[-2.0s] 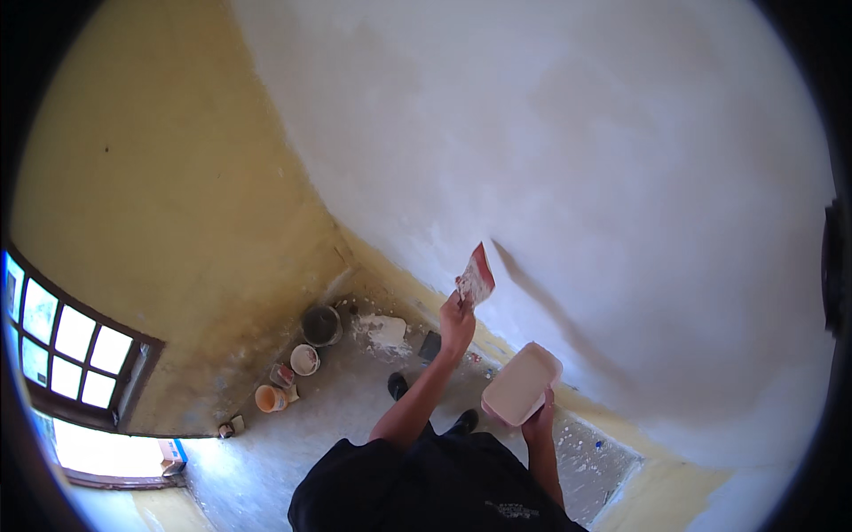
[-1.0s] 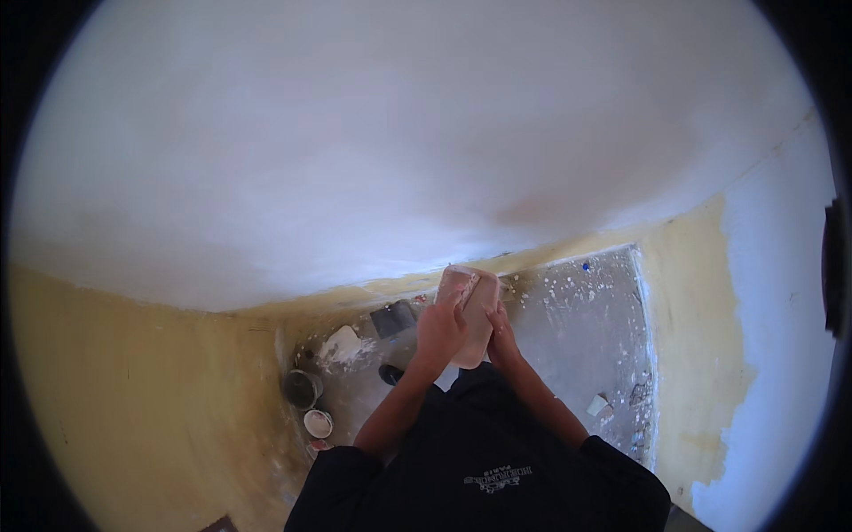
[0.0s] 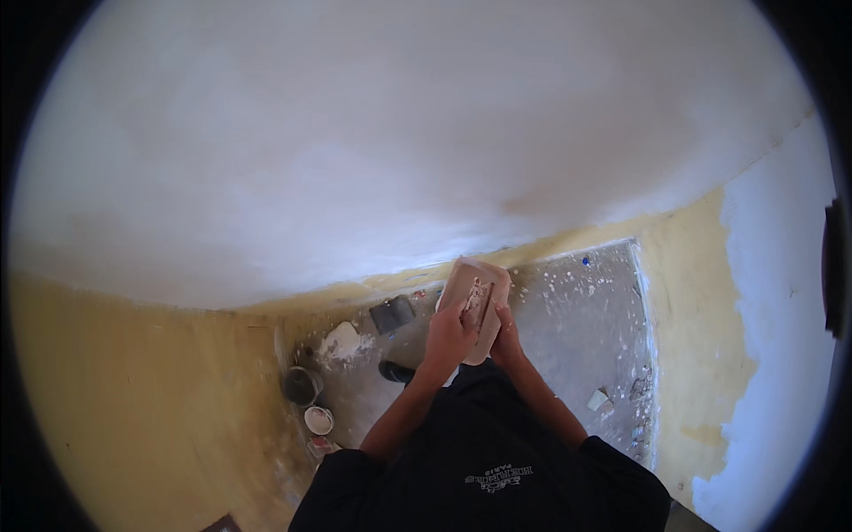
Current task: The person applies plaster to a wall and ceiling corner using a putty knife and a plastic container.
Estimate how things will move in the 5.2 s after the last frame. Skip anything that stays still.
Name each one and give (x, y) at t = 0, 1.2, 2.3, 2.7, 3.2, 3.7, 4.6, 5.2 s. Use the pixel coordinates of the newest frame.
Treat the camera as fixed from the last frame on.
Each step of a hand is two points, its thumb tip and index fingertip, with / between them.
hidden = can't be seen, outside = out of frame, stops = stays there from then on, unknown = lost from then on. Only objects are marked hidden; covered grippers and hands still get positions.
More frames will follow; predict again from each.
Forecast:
red putty knife with wide blade: (475, 301) (447, 290) (326, 325) (297, 268) (297, 291) (310, 266) (297, 307) (312, 279)
pink plastic plaster container: (474, 310) (459, 305) (441, 300) (448, 298) (432, 298) (436, 290) (425, 301) (445, 285)
left hand: (470, 311)/(467, 295) (447, 307)/(443, 299) (333, 339)/(327, 330) (316, 272)/(294, 271) (297, 296)/(302, 294) (324, 284)/(324, 281) (298, 316)/(302, 311) (326, 292)/(329, 290)
right hand: (496, 304)/(488, 290) (478, 296)/(462, 289) (470, 282)/(449, 280) (473, 280)/(454, 275) (454, 273)/(435, 274) (453, 266)/(435, 271) (446, 272)/(427, 277) (461, 270)/(448, 271)

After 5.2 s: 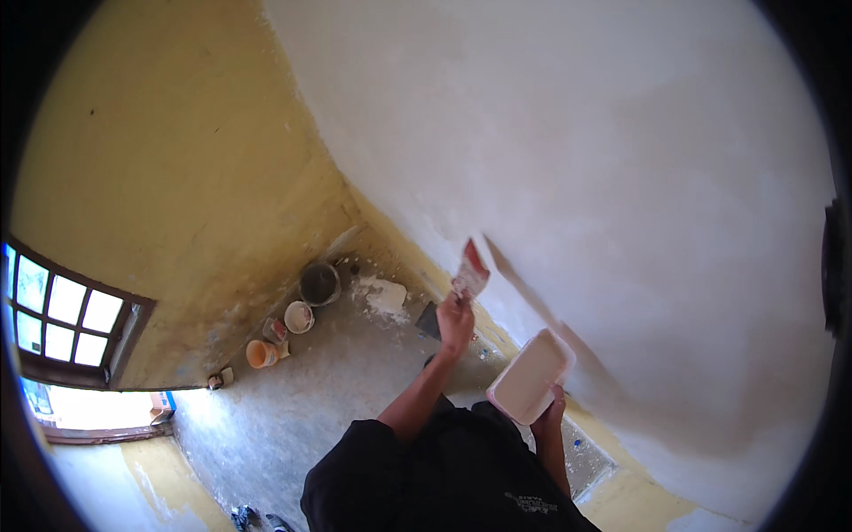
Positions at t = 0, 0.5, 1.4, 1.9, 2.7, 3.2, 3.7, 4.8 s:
red putty knife with wide blade: (470, 273) (492, 286) (488, 256) (537, 267) (516, 219) (513, 260) (566, 206) (435, 106)
pink plastic plaster container: (531, 378) (531, 380) (533, 374) (531, 375) (529, 373) (515, 367) (508, 371) (502, 357)
left hand: (469, 294)/(469, 293) (487, 307)/(488, 287) (483, 278)/(484, 283) (518, 299)/(521, 270) (502, 257)/(503, 227) (496, 291)/(503, 279) (547, 264)/(556, 217) (444, 140)/(448, 129)
right hand: (553, 383)/(541, 371) (560, 384)/(545, 373) (558, 380)/(548, 365) (555, 382)/(543, 366) (555, 380)/(542, 365) (540, 375)/(529, 358) (531, 370)/(518, 355) (527, 363)/(517, 348)

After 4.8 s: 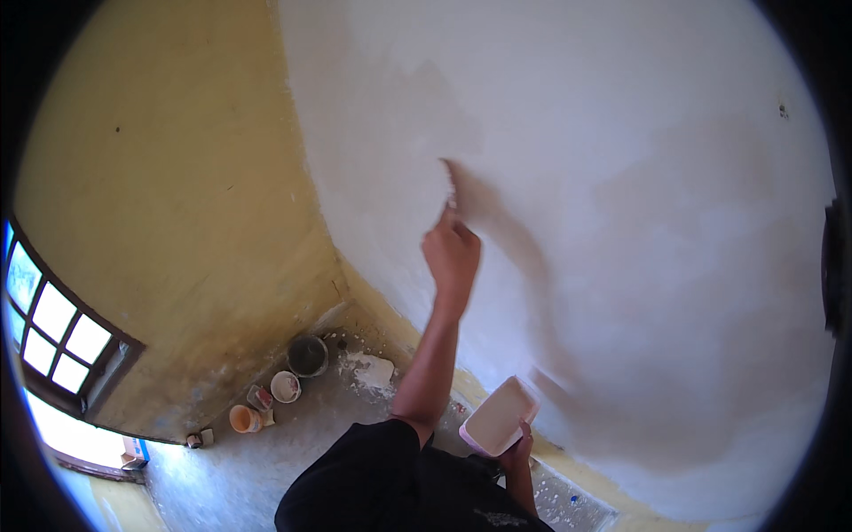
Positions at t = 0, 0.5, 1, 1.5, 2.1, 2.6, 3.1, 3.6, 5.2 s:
red putty knife with wide blade: (449, 193) (454, 231) (402, 277) (552, 298) (495, 376) (478, 380) (471, 343) (521, 236) (410, 246)
pink plastic plaster container: (499, 416) (505, 411) (496, 408) (497, 415) (489, 394) (493, 398) (491, 397) (494, 402) (498, 402)
left hand: (456, 223)/(458, 213) (465, 276)/(453, 246) (404, 290)/(406, 292) (522, 333)/(527, 304) (493, 397)/(489, 394) (465, 378)/(468, 373) (449, 353)/(457, 338) (505, 287)/(524, 246) (419, 270)/(423, 265)
right hand: (523, 419)/(512, 407) (527, 413)/(512, 403) (520, 410)/(504, 398) (519, 410)/(509, 399) (511, 398)/(498, 387) (521, 399)/(504, 389) (522, 397)/(508, 386) (524, 402)/(511, 390) (524, 405)/(513, 393)

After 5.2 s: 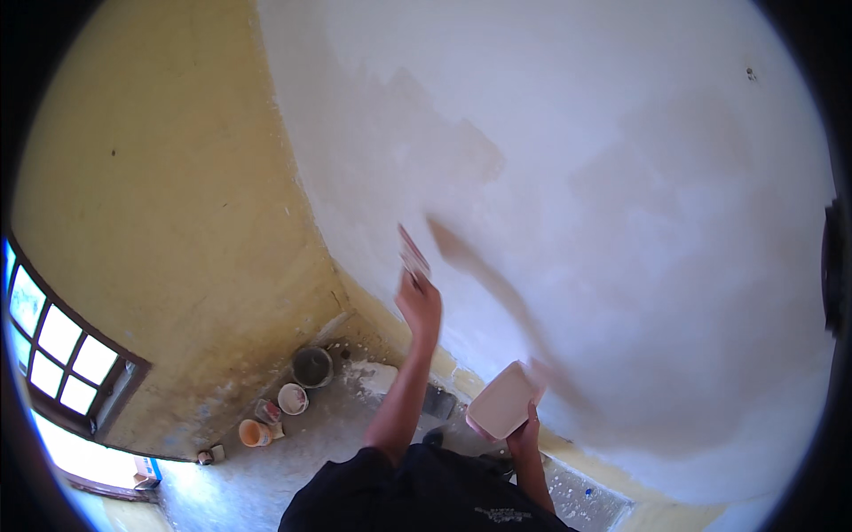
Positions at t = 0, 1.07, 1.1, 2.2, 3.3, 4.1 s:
red putty knife with wide blade: (413, 254) (498, 324) (477, 306) (499, 312) (559, 297) (578, 275)
pink plastic plaster container: (506, 400) (514, 409) (514, 409) (507, 413) (523, 423) (541, 429)
left hand: (423, 276)/(426, 272) (481, 347)/(487, 324) (464, 331)/(467, 311) (489, 343)/(493, 324) (541, 334)/(549, 304) (566, 295)/(561, 279)
right hand: (532, 401)/(520, 390) (539, 409)/(527, 398) (538, 408)/(526, 397) (535, 411)/(521, 402) (546, 413)/(529, 408) (565, 418)/(548, 416)

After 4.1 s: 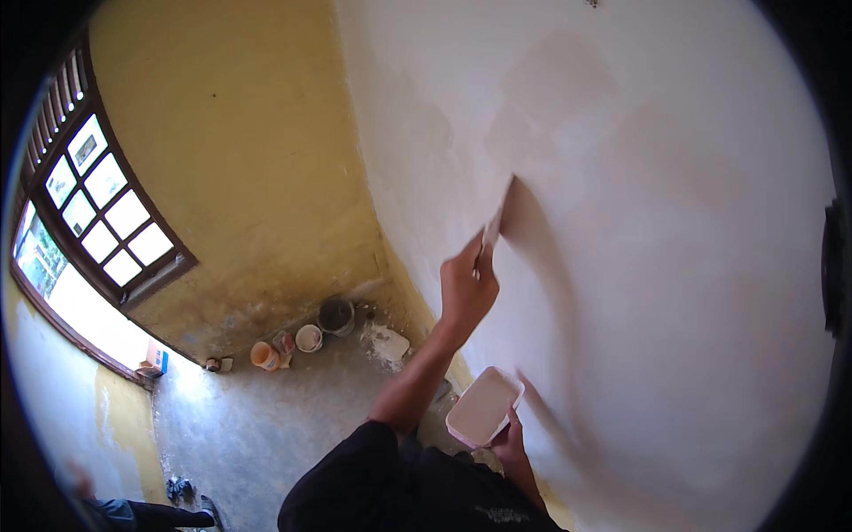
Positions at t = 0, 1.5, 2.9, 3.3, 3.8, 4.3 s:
red putty knife with wide blade: (495, 223) (462, 196) (491, 383) (492, 398) (476, 389) (452, 138)
left hand: (478, 235)/(481, 225) (466, 237)/(463, 210) (486, 405)/(486, 399) (484, 403)/(483, 398) (463, 390)/(471, 382) (458, 188)/(454, 160)

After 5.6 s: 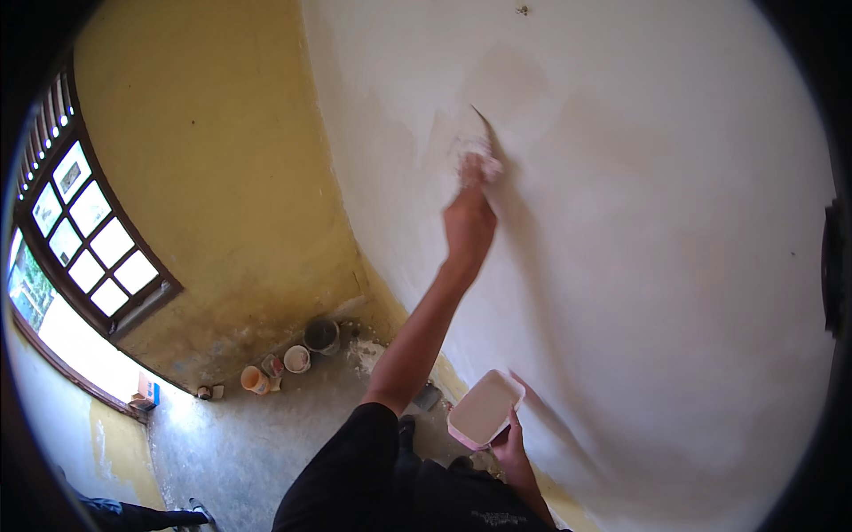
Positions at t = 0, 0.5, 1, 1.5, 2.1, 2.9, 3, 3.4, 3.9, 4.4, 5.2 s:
red putty knife with wide blade: (477, 150) (405, 172) (526, 191) (495, 241) (576, 181) (405, 183) (407, 155) (552, 243) (525, 285) (476, 380) (442, 380)
pink plastic plaster container: (486, 410) (487, 411) (493, 411) (495, 412) (495, 415) (495, 415) (492, 418) (494, 419) (495, 414) (486, 404) (459, 391)
left hand: (484, 206)/(482, 170) (415, 185)/(419, 192) (505, 225)/(506, 192) (471, 276)/(482, 269) (546, 227)/(553, 198) (409, 199)/(414, 200) (410, 176)/(415, 173) (518, 282)/(541, 252) (501, 317)/(516, 294) (469, 395)/(470, 387) (431, 378)/(435, 374)
right hand: (513, 408)/(500, 401) (514, 411)/(502, 404) (519, 410)/(506, 402) (520, 409)/(506, 402) (520, 414)/(507, 407) (521, 417)/(508, 410) (520, 417)/(507, 410) (522, 418)/(508, 411) (522, 413)/(508, 405) (507, 402)/(496, 396) (486, 384)/(467, 380)

